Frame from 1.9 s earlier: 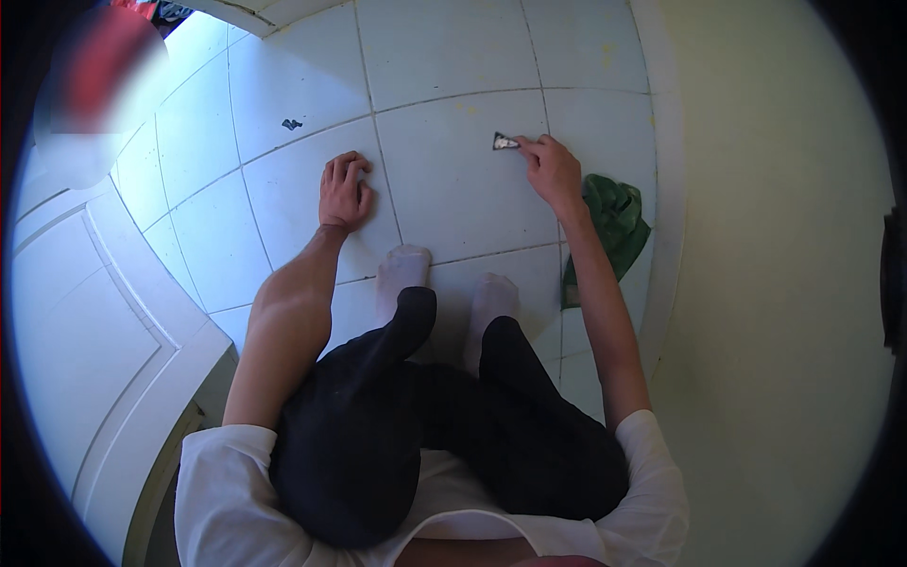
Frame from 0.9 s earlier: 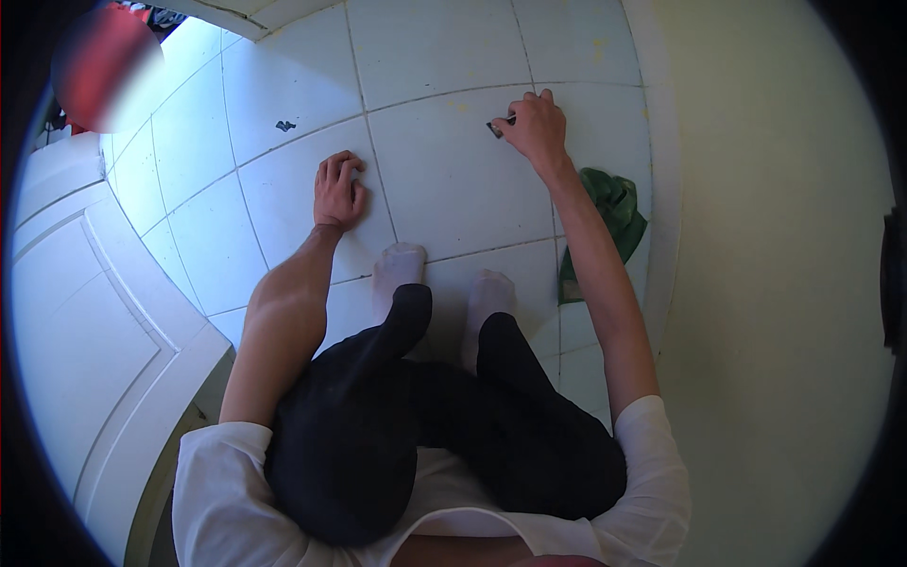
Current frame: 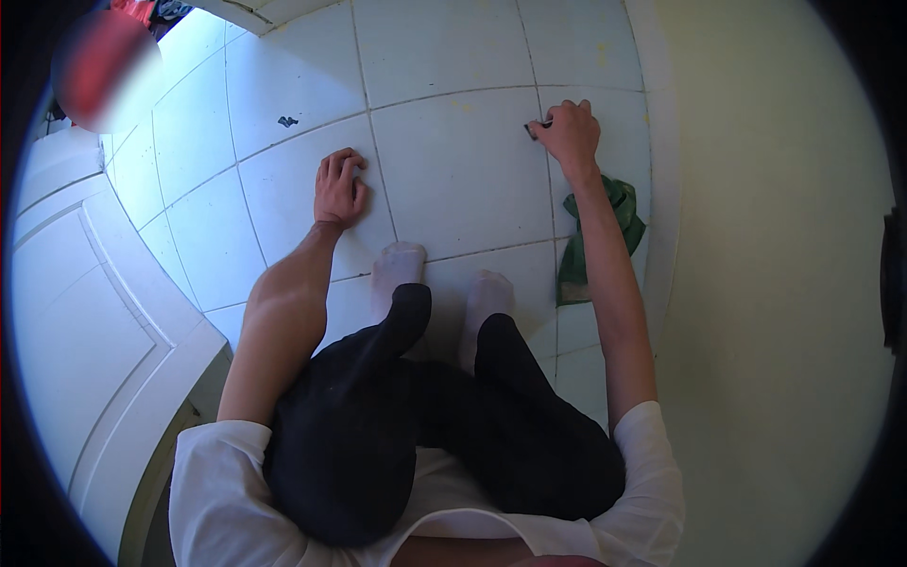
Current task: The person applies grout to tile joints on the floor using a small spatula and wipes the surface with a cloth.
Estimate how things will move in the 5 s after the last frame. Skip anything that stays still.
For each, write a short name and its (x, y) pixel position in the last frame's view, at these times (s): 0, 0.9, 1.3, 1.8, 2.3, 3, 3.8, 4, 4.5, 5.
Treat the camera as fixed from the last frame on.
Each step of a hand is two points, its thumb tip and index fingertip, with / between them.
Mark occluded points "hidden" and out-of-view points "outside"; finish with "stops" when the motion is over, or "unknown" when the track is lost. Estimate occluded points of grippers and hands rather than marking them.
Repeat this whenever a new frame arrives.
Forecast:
small metal spatula: (536, 129) (531, 126) (530, 131) (502, 132) (480, 113) (486, 122) (470, 122) stops
right hand: (531, 128)/(549, 126) (530, 127)/(549, 122) (529, 128)/(547, 123) (503, 125)/(524, 124) (481, 104)/(502, 99) (484, 115)/(512, 113) (485, 143)/(477, 116) stops

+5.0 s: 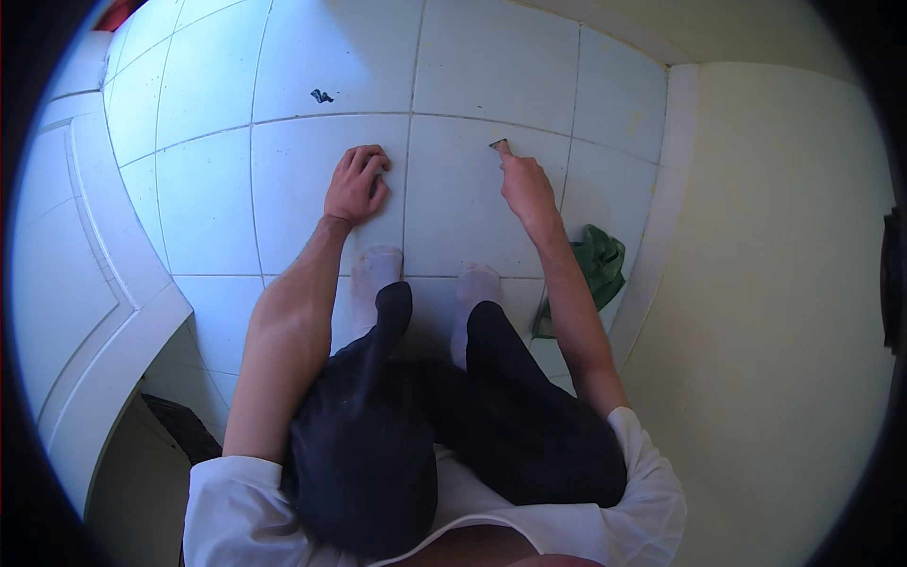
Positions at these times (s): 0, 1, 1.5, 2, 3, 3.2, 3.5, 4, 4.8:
small metal spatula: (502, 147) (499, 147) (509, 160) (505, 143) (506, 146) (511, 145) (518, 159) (493, 150) (492, 137)

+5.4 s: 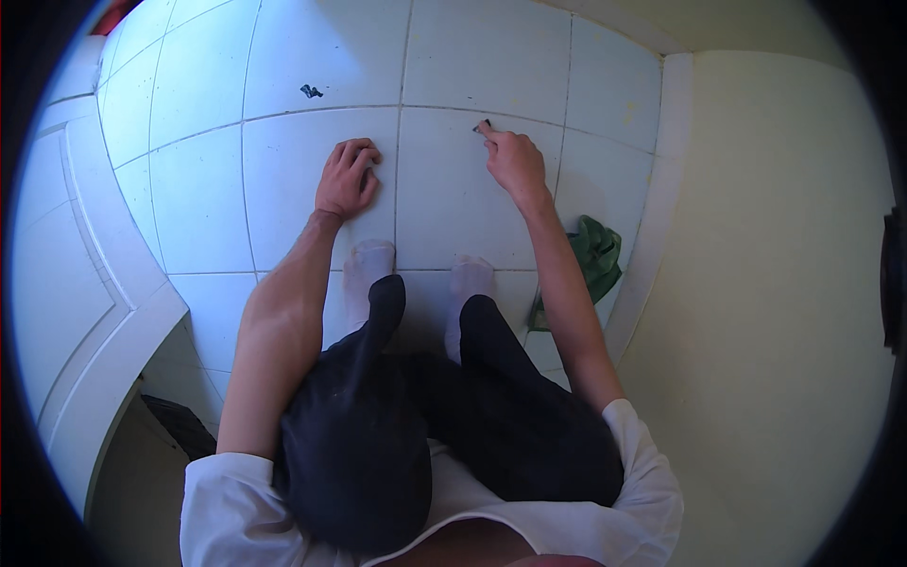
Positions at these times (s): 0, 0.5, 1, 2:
small metal spatula: (485, 129) (485, 131) (505, 136) (490, 143)
right hand: (492, 150)/(483, 135) (494, 147)/(483, 134) (508, 147)/(501, 132) (495, 150)/(490, 145)

